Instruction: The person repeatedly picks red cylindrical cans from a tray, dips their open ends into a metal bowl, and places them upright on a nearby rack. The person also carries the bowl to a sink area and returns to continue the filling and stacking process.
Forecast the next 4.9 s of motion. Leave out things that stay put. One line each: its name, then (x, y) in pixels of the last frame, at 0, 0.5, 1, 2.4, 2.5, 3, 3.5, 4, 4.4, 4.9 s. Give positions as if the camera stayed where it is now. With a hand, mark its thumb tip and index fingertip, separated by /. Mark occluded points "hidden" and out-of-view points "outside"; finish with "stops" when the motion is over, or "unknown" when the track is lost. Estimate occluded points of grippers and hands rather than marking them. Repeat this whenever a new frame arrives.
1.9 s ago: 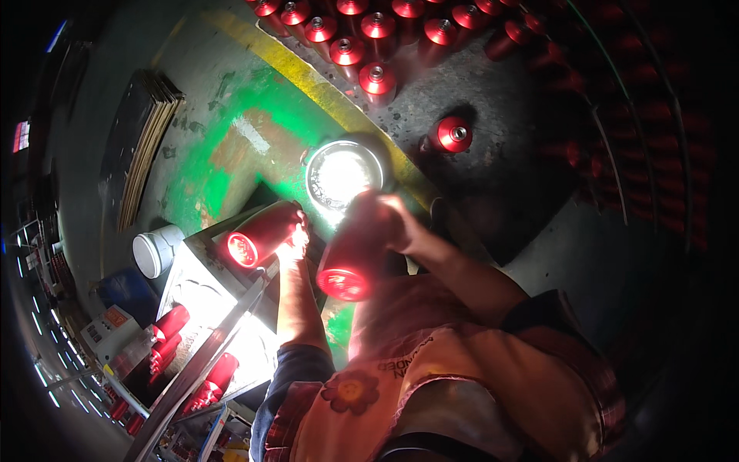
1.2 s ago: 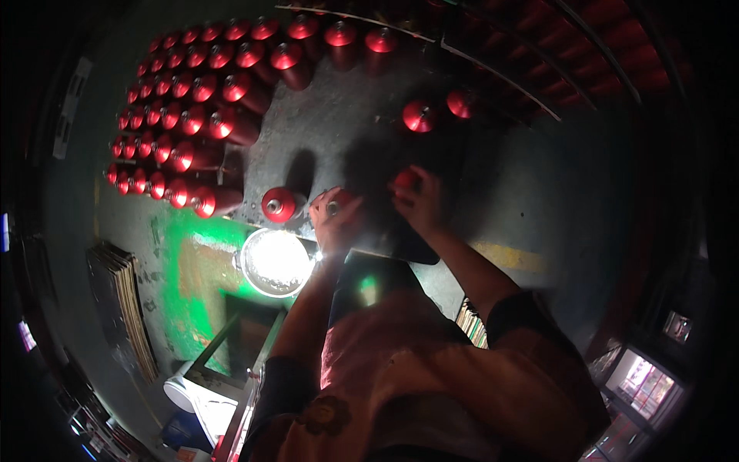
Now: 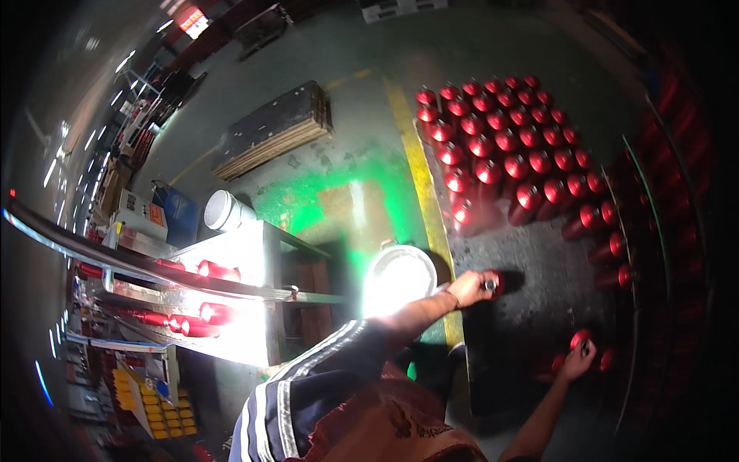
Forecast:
red metal can: hidden (349, 365) hidden (112, 316) (114, 311) (143, 288) (135, 315) hidden hidden hidden
red metal can: (554, 366) (468, 408) (337, 436) (186, 337) (185, 337) hidden hidden hidden hidden hidden
red metal can: (491, 284) (377, 358) (244, 393) (112, 301) (115, 298) (141, 271) hidden hidden hidden hidden
red metal can: (581, 344) (479, 370) (322, 407) hidden hidden hidden hidden hidden hidden hidden
left hand: (491, 294)/(497, 283) (376, 367)/(385, 359) (246, 398)/(247, 389) (110, 307)/(108, 302) (112, 300)/(110, 296) (140, 269)/(141, 264) (131, 298)/(132, 295) (137, 309)/(136, 305) (108, 316)/(108, 313) (92, 416)/(100, 425)
right hand: (583, 342)/(591, 339) (490, 385)/(498, 379) (329, 420)/(330, 411) (182, 324)/(181, 315) (181, 324)/(179, 315) (165, 364)/(164, 359) (106, 330)/(102, 324) (109, 360)/(105, 354) (95, 383)/(89, 377) (104, 424)/(100, 418)

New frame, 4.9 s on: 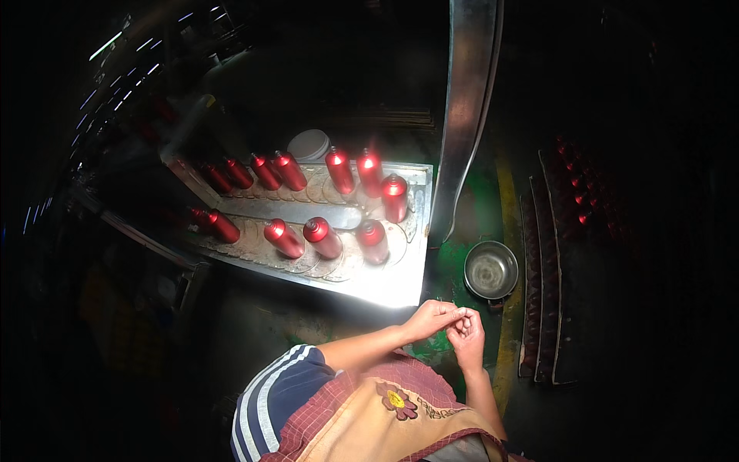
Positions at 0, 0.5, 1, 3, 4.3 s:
red metal can: hidden (574, 221) (574, 221) (500, 241) (505, 245)
red metal can: hidden hidden (606, 218) (540, 260) (553, 255)
left hand: (457, 311)/(456, 326) (527, 290)/(525, 300) (558, 219)/(561, 213) (516, 243)/(515, 246) (517, 247)/(517, 245)
right hand: (448, 328)/(456, 310) (519, 298)/(524, 288) (568, 250)/(576, 236) (523, 258)/(513, 260) (553, 245)/(547, 241)

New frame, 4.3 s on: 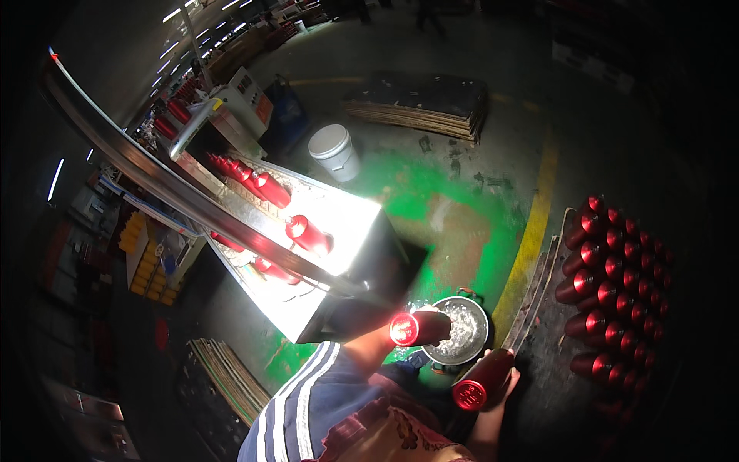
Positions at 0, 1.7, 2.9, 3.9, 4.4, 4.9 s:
red metal can: (419, 328) (541, 386) stops
red metal can: (484, 380) (537, 427) stops
red metal can: hidden (590, 321) (410, 299) (554, 346) (555, 354) (555, 354)
red metal can: hidden (594, 365) (440, 354) (556, 442) stops
left hand: (443, 339)/(445, 337) (580, 341)/(597, 336) (435, 288)/(447, 304) (546, 358)/(558, 357) (588, 339)/(607, 339) (598, 336)/(610, 325)
right hand: (513, 363)/(501, 353) (580, 367)/(593, 355) (460, 344)/(458, 331) (546, 437)/(561, 433) (597, 401)/(613, 395) (604, 427)/(617, 422)

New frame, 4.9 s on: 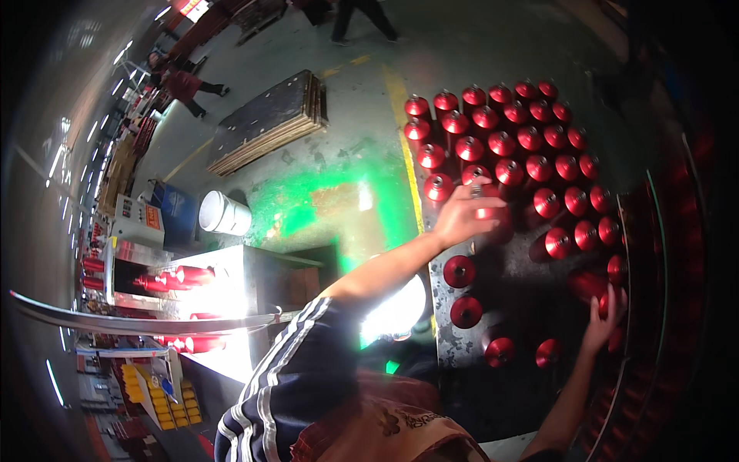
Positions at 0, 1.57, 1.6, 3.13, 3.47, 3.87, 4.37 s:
red metal can: (490, 208) (388, 273) (411, 275) (524, 303) stops
red metal can: (595, 291) (487, 416) (498, 418) (520, 407) stops
red metal can: hidden (556, 256) (556, 256) (564, 291) (360, 293) (316, 285) (361, 270)
red metal can: hidden hidden hidden (596, 379) (435, 375) (345, 337) (439, 387)
left hand: (491, 226)/(498, 205) (373, 226)/(399, 229) (399, 224)/(422, 221) (548, 269)/(563, 237) (379, 270)/(390, 255) (359, 292)/(374, 296) (353, 233)/(367, 228)
right hand: (598, 300)/(611, 287) (505, 421)/(521, 404) (512, 426)/(530, 413) (602, 397)/(617, 389) (478, 358)/(472, 333) (372, 312)/(361, 302) (449, 397)/(466, 384)

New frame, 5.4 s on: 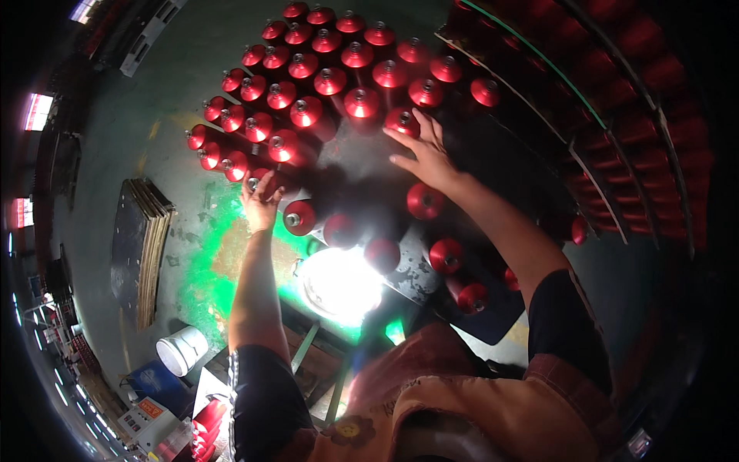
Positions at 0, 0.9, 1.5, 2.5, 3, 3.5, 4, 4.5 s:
red metal can: (512, 277) (512, 277) (512, 277) (512, 277) (512, 277) (514, 262) (450, 385) outside
red metal can: (470, 297) (470, 297) (470, 297) (470, 297) (470, 297) (466, 301) (404, 444) outside
red metal can: (263, 185) (261, 333) (264, 335) (417, 297) hidden hidden hidden outside
red metal can: (402, 125) (338, 332) (300, 372) (531, 318) (526, 313) (514, 299) (471, 408) outside
left hand: (283, 191)/(271, 171) (233, 325)/(237, 306) (278, 332)/(290, 327) (421, 301)/(429, 296) (423, 273)/(428, 263) (475, 306)/(475, 297) (407, 439)/(403, 429) outside
right hand: (399, 162)/(390, 135) (371, 266)/(352, 262) (312, 336)/(299, 330) (505, 313)/(514, 305) (512, 287)/(521, 274) (512, 252)/(514, 245) (467, 369)/(467, 366) (372, 460)/(365, 457)

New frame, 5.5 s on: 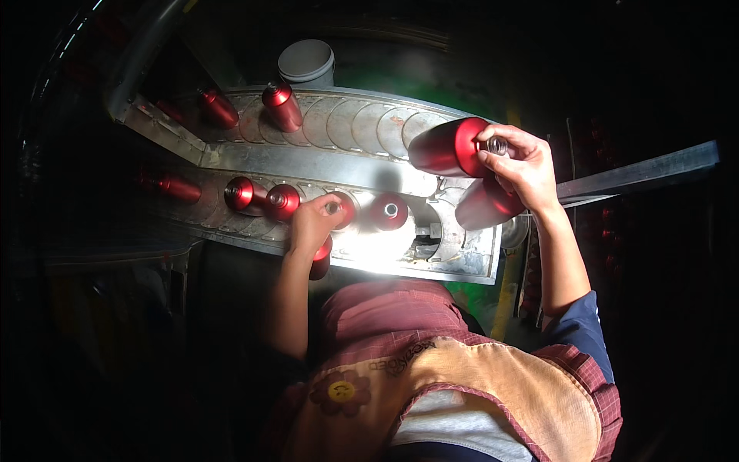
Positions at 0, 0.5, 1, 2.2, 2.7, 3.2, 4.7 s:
red metal can: (453, 148) (338, 97) hidden hidden hidden hidden hidden
red metal can: (319, 256) (184, 258) (215, 88) hidden hidden hidden hidden
red metal can: (490, 202) (378, 124) (361, 91) hidden hidden hidden hidden
red metal can: hidden hidden hidden (273, 190) (372, 240) hidden hidden
left hand: (341, 214)/(337, 202) (162, 217)/(177, 212) (217, 36)/(226, 34) (276, 202)/(279, 165) (368, 222)/(376, 205) (541, 315)/(545, 310) (522, 221)/(522, 220)
right hand: (479, 160)/(476, 141) (343, 89)/(340, 83) (360, 66)/(363, 48) (365, 125)/(367, 106) (503, 350)/(507, 337) (545, 370)/(546, 362) (546, 292)/(540, 293)

